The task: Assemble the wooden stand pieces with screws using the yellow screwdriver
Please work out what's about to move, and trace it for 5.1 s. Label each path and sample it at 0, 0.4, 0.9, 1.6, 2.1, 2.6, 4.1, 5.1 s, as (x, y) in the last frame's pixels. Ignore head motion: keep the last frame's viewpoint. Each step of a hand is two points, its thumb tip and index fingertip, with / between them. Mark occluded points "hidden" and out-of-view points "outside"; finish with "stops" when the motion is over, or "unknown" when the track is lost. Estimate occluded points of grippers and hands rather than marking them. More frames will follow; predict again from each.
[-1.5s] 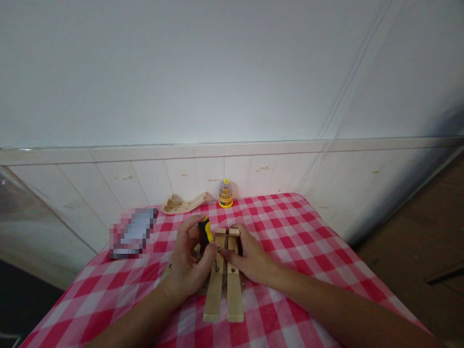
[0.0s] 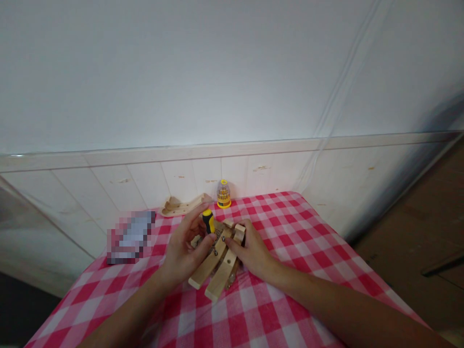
left hand: (214, 231)/(207, 205) (215, 232)/(207, 216) (212, 229)/(212, 212) (215, 232)/(216, 213) (214, 228)/(206, 207) (215, 229)/(204, 213) (214, 235)/(214, 217) (215, 233)/(217, 210)

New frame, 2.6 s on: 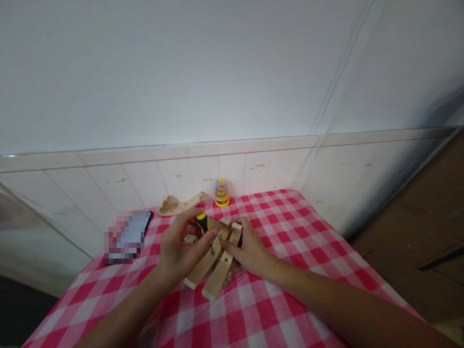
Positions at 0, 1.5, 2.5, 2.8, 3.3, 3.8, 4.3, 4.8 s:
left hand: (213, 227)/(201, 211) (212, 234)/(211, 215) (212, 231)/(214, 208) (212, 229)/(206, 206) (216, 231)/(209, 211) (214, 232)/(211, 213) (211, 232)/(213, 211) (214, 226)/(205, 202)

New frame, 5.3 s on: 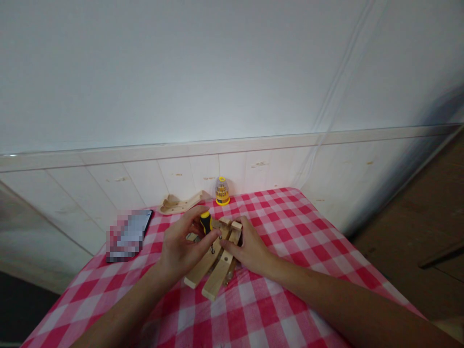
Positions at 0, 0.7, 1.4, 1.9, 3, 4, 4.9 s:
left hand: (215, 227)/(206, 208) (213, 229)/(211, 210) (214, 228)/(209, 210) (212, 224)/(205, 204) (219, 230)/(211, 214) (216, 229)/(212, 207) (217, 232)/(215, 211)

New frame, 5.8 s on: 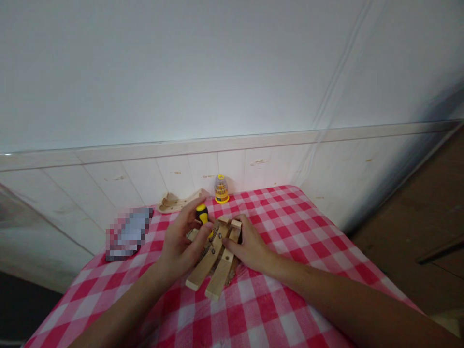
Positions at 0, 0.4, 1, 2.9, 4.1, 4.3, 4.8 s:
wooden stand assembly: (219, 255) (218, 254) (218, 260) (217, 268) stops
left hand: (211, 221)/(205, 197) (215, 223)/(207, 201) (217, 226)/(209, 201) (211, 229)/(194, 200) (205, 227)/(188, 200) (208, 231)/(197, 203) (215, 230)/(197, 205)
right hand: (226, 239)/(229, 227) (224, 239)/(229, 225) (221, 243)/(225, 229) (216, 245)/(222, 234) stops

